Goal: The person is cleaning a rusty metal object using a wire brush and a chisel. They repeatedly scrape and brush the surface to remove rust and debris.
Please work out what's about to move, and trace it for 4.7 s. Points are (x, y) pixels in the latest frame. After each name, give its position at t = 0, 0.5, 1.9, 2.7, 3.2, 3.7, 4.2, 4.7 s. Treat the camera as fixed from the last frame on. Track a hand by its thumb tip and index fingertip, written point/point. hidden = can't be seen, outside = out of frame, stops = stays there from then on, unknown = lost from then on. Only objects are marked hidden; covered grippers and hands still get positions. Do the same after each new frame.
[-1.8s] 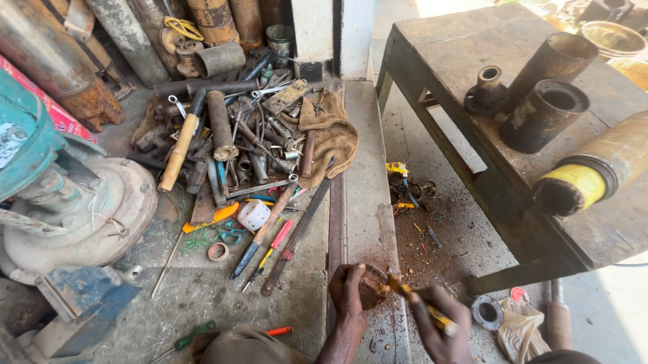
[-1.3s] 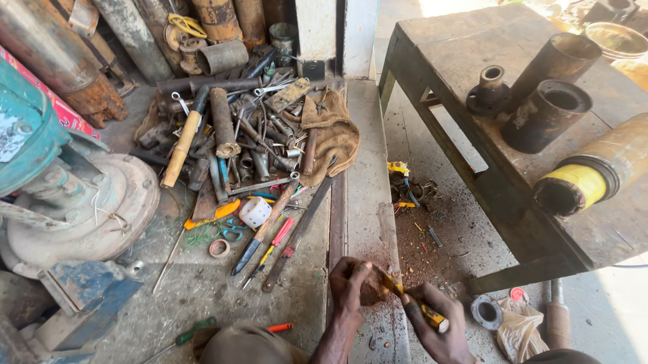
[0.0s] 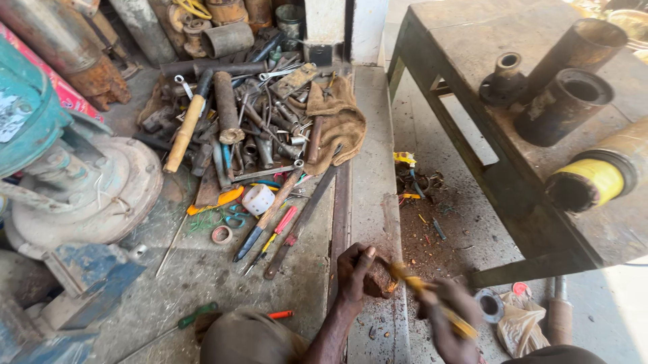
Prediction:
yellow chisel: (433, 301) (435, 307) (435, 299) (439, 305) (428, 305) (445, 312) (457, 306) (456, 300)
left hand: (370, 258)/(369, 269) (373, 258)/(368, 273) (365, 255)/(371, 272) (352, 253)/(360, 263) (355, 253)/(360, 266) (360, 253)/(363, 273) (360, 259)/(369, 274) (356, 259)/(361, 276)
right hand: (428, 297)/(422, 293) (428, 293)/(429, 294) (424, 291)/(425, 288) (427, 296)/(426, 300) (414, 302)/(417, 304) (447, 296)/(444, 305) (470, 293)/(454, 294) (456, 288)/(440, 289)

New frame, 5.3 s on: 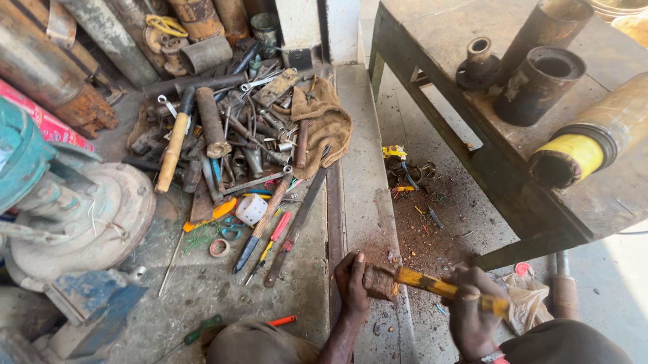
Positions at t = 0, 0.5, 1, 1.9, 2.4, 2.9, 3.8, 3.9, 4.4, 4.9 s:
rusty metal part: (380, 283) (377, 284) (376, 287) (371, 287) hidden hidden (369, 276) (369, 274) (373, 276) (370, 272)
yellow chisel: (451, 291) (437, 283) (415, 291) (420, 290) (414, 279) (409, 269) (420, 288) (422, 295) (418, 292) (407, 285)
left hand: (357, 258)/(361, 276) (357, 255)/(360, 271) (361, 256)/(368, 266) (355, 262)/(361, 272) (367, 259)/(370, 274) (378, 252)/(373, 272) (354, 257)/(352, 282) (353, 260)/(353, 283) (360, 258)/(361, 280) (358, 254)/(362, 274)
right hand: (463, 283)/(446, 289) (428, 275)/(424, 278) (412, 282)/(420, 294) (410, 281)/(414, 285) (442, 270)/(436, 268) (410, 258)/(401, 262) (407, 280)/(406, 277) (403, 284)/(401, 280) (404, 281)/(405, 279) (400, 279)/(400, 282)

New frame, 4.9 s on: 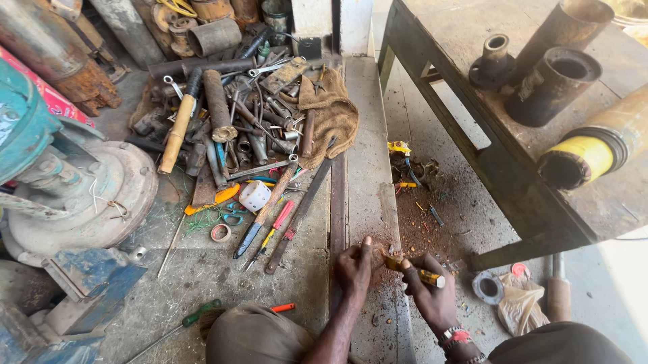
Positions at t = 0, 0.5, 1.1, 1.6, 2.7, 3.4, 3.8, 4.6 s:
yellow chisel: (414, 271) (414, 262) (402, 264) (404, 263) (405, 264) (423, 255) (415, 261) (437, 261)
left hand: (366, 239)/(368, 258) (365, 247)/(362, 238) (370, 247)/(375, 253) (369, 246)/(375, 256) (373, 246)/(376, 246) stops
right hand: (408, 264)/(408, 268) (419, 254)/(411, 255) (410, 259)/(405, 259) (409, 258)/(406, 259) (408, 260)/(410, 262) (414, 249)/(413, 249) (417, 257)/(415, 259) (426, 255)/(421, 256)

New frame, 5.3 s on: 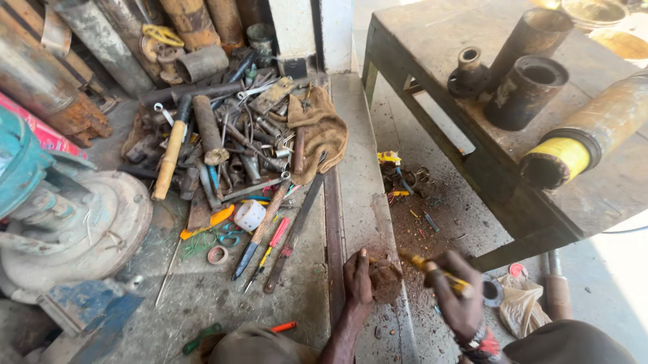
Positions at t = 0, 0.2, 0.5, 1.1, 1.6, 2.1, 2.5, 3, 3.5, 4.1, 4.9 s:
yellow chisel: (437, 274) (421, 280) (428, 283) (441, 286) (434, 287) (423, 288) (448, 293) (428, 276) (414, 290) (429, 290) (423, 296)
left hand: (359, 250)/(373, 260) (363, 251)/(369, 267) (356, 254)/(365, 270) (344, 251)/(364, 267) (346, 252)/(369, 270) (347, 254)/(368, 269) (343, 261)/(361, 271) (342, 261)/(360, 268) (353, 262)/(367, 274) (351, 262)/(366, 277) (356, 265)/(370, 275)
right hand: (432, 264)/(427, 272) (426, 271)/(423, 278) (427, 277)/(424, 282) (438, 280)/(431, 282) (439, 283)/(434, 286) (430, 286)/(425, 289) (439, 282)/(433, 284) (422, 278)/(417, 275) (407, 292)/(409, 280) (429, 280)/(426, 285) (423, 290)/(424, 294)

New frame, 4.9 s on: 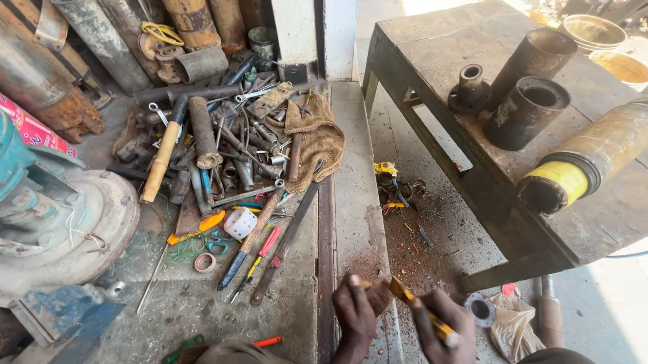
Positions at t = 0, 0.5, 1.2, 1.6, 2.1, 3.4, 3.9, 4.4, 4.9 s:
rusty metal part: (378, 295) (377, 291) (381, 290) (381, 293) (381, 295) (374, 285) stops
yellow chisel: (423, 311) (411, 307) (439, 307) (416, 307) (422, 303) (420, 315) (442, 308) (445, 304) (434, 318)
left hand: (355, 274)/(369, 285) (351, 269)/(366, 285) (350, 273)/(367, 283) (353, 268)/(369, 278) (356, 272)/(368, 285) (354, 270)/(366, 282) (345, 264)/(358, 279) (351, 264)/(359, 281) (345, 264)/(358, 270)
right hand: (424, 305)/(424, 310) (417, 300)/(420, 302) (426, 303)/(428, 297) (418, 302)/(419, 310) (431, 293)/(433, 300) (423, 313)/(432, 315) (443, 312)/(445, 312) (446, 305)/(449, 305) (428, 304)/(433, 311)

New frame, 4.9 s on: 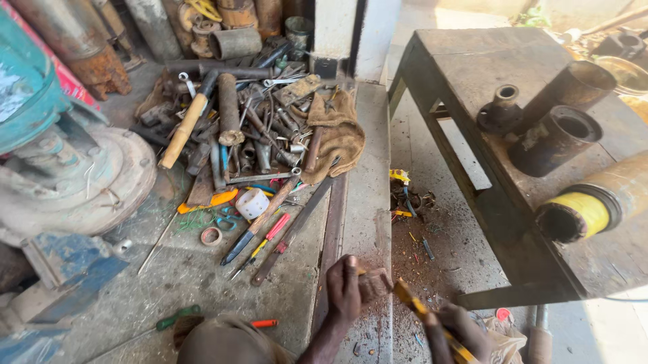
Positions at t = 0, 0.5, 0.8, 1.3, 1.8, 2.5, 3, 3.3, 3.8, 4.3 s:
rusty metal part: (374, 284) (371, 290) (373, 290) (377, 295) (375, 298) (389, 310) (375, 290) (371, 290) (366, 287) (368, 284)
yellow chisel: (433, 324) (419, 320) (422, 323) (410, 309) (455, 290) (420, 298) (426, 318) (429, 322) (413, 309) (424, 319)
left hand: (351, 260)/(362, 268) (357, 260)/(365, 275) (352, 262)/(363, 271) (360, 261)/(368, 276) (357, 261)/(356, 280) (377, 273)/(390, 289) (365, 280)/(369, 285) (362, 278)/(362, 285) (356, 275)/(357, 281) (354, 271)/(345, 284)
right hand: (430, 310)/(433, 317) (422, 315)/(432, 326) (422, 315)/(426, 322) (415, 308)/(419, 314) (452, 294)/(446, 283) (403, 308)/(405, 290) (422, 312)/(419, 310) (423, 309)/(418, 311) (415, 300)/(410, 301) (420, 303)/(416, 308)

